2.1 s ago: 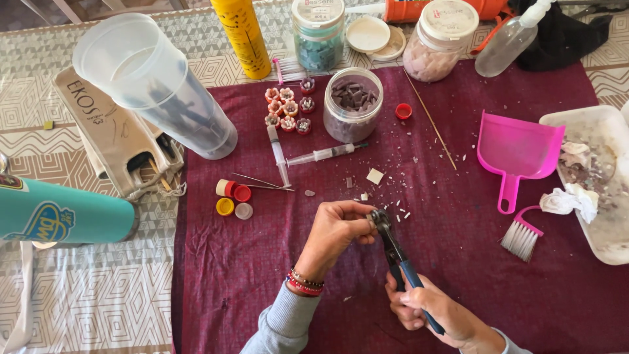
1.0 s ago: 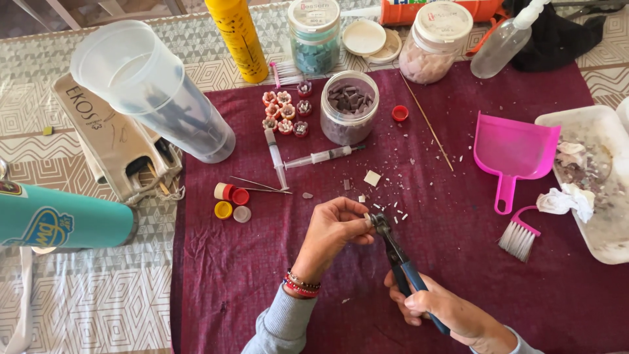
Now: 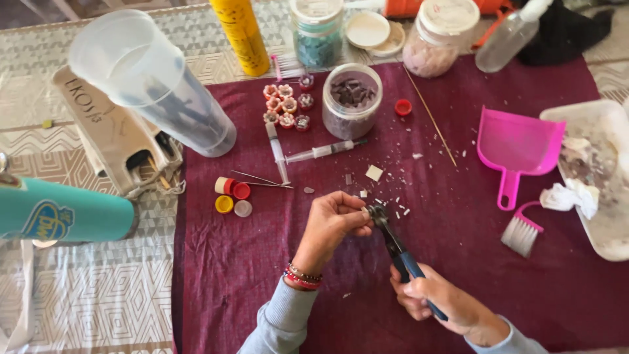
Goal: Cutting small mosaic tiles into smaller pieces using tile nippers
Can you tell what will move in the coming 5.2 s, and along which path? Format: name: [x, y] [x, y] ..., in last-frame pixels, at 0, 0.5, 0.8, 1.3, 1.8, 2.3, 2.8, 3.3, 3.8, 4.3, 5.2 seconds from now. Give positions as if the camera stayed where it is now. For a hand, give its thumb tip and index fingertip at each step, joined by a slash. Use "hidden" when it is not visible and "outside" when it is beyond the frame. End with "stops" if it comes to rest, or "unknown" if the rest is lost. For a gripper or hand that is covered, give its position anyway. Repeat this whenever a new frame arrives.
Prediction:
tile nippers with blue handles: [395, 247] [438, 231] [446, 221] [446, 215] stops
white mosaic tile strip: [366, 210] [363, 192] [365, 190] [369, 185] stops
tiny white tile sliver: hidden hidden hidden hidden [383, 212] [363, 217] [359, 222] [359, 224] [362, 225] [360, 227] [359, 230]
left hand: [369, 215]/[363, 209] [362, 192]/[358, 194] [370, 188]/[365, 187] [317, 196]/[316, 172] [350, 225]/[320, 180] [360, 232]/[358, 224] [356, 228]/[356, 225] [356, 228]/[354, 225] [367, 242]/[355, 233] [355, 228]/[362, 238] [355, 232]/[356, 233]
right hand: [403, 288]/[397, 282] [435, 277]/[464, 227] [433, 256]/[464, 219] [395, 218]/[394, 212] [387, 214]/[383, 214] [370, 216]/[365, 215] [364, 223]/[361, 223] [363, 230]/[361, 224] [367, 225]/[366, 226] [364, 227]/[362, 226] [365, 232]/[364, 229]

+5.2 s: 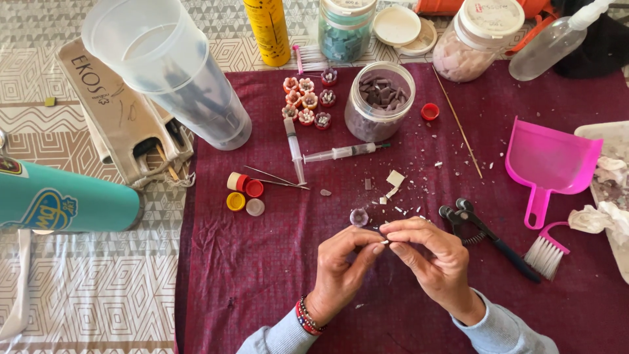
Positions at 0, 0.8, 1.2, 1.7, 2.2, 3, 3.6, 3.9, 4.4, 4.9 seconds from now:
tiny white tile sliver: [384, 242] [381, 238] [375, 232] hidden hidden hidden hidden hidden hidden hidden
tiny white tile sliver: hidden hidden hidden hidden hidden hidden [389, 223] [389, 223] [374, 219] [369, 223]
left hand: [381, 244]/[381, 244] [376, 244]/[376, 240] [371, 238]/[371, 236] [372, 234]/[326, 190] [364, 228]/[331, 189] [363, 228]/[332, 189] [363, 232]/[335, 186] [360, 231]/[335, 185] [358, 223]/[358, 211] [367, 228]/[369, 227]
right hand: [392, 245]/[390, 241] [386, 241]/[384, 239] [380, 233]/[378, 230] [361, 213]/[363, 209] [360, 208]/[363, 211] [360, 215]/[356, 213] [394, 203]/[395, 203] [394, 230]/[400, 221] [381, 217]/[381, 213] [376, 224]/[372, 221]

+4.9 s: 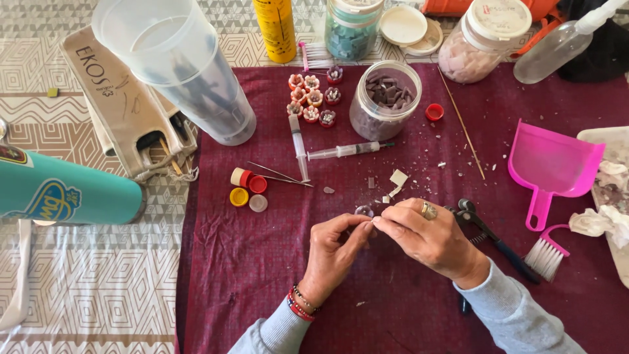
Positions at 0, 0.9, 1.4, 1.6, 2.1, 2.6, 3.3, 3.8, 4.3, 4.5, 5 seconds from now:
tiny white tile sliver: [374, 221] [368, 223] [375, 207] hidden hidden hidden hidden hidden hidden hidden hidden
tiny white tile sliver: hidden hidden hidden hidden hidden hidden [402, 208] [400, 209] [394, 204] [386, 211] [381, 226]
left hand: [371, 225]/[373, 225] [365, 227]/[365, 220] [378, 237]/[336, 185] [372, 233]/[338, 186] [369, 230]/[341, 184] [369, 229]/[342, 185] [365, 230]/[342, 183] [371, 230]/[341, 180] [363, 222]/[361, 200] [371, 224]/[371, 207] [379, 234]/[378, 222]
right hand: [380, 222]/[377, 219] [374, 226]/[371, 223] [379, 209]/[377, 202] [369, 215]/[365, 209] [372, 211]/[364, 211] [373, 209]/[372, 215] [430, 185]/[423, 177] [401, 212]/[402, 211] [398, 207]/[399, 206] [390, 217]/[386, 210] [382, 229]/[384, 205]

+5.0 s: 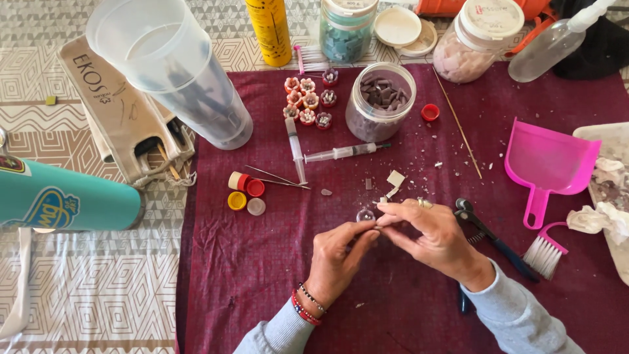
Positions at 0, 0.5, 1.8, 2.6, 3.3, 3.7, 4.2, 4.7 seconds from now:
tiny white tile sliver: hidden hidden hidden hidden [438, 164] [438, 164] [437, 165] [414, 186]
left hand: [375, 235]/[374, 223] [366, 230]/[370, 233] [371, 232]/[338, 183] [369, 231]/[336, 183] [367, 231]/[337, 184] [376, 241]/[340, 183] [364, 229]/[346, 186] [340, 238]/[339, 186]
right hand: [379, 231]/[379, 206] [386, 231]/[383, 220] [369, 216]/[363, 213] [380, 216]/[370, 218] [385, 212]/[367, 218] [454, 171]/[438, 160] [436, 170]/[436, 160] [435, 172]/[426, 150]

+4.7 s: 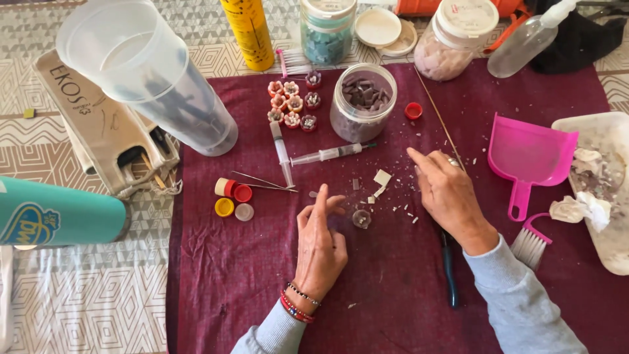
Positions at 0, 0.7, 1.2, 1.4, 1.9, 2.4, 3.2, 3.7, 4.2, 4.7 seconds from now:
tiny white tile sliver: [400, 184] [359, 224] [356, 224] [357, 225] [363, 214] hidden hidden hidden hidden hidden
tiny white tile sliver: [415, 220] hidden hidden hidden hidden hidden hidden [414, 221] [393, 208] [361, 224]
left hand: [329, 239]/[325, 187] [365, 236]/[348, 214] [352, 226]/[353, 223] [353, 227]/[352, 226] [365, 234]/[347, 208] [364, 237]/[335, 188] [367, 236]/[334, 186] [370, 234]/[341, 185] [362, 236]/[332, 181] [358, 230]/[339, 196]
right hand: [420, 170]/[410, 148] [364, 224]/[359, 220] [368, 223]/[363, 213] [362, 230]/[360, 225] [364, 218]/[364, 210] [364, 213]/[369, 212] [383, 202]/[377, 200] [418, 223]/[417, 224] [396, 207]/[392, 204] [367, 226]/[371, 189]

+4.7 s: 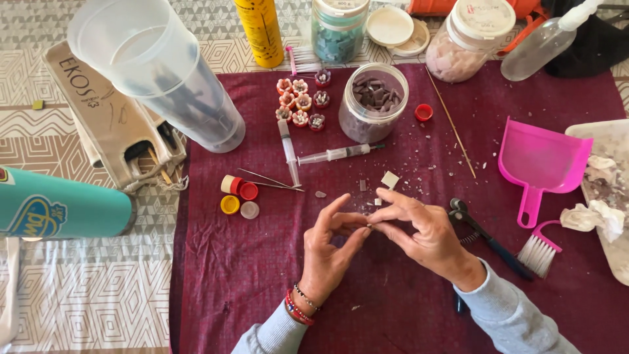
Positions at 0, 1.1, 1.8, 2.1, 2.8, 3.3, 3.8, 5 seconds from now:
right hand: [375, 227]/[381, 190] [369, 226]/[367, 220] [373, 215]/[372, 212] [373, 213]/[372, 209] [371, 219]/[367, 215] [379, 223]/[377, 223] [376, 227]/[377, 224] [500, 152]/[492, 140]

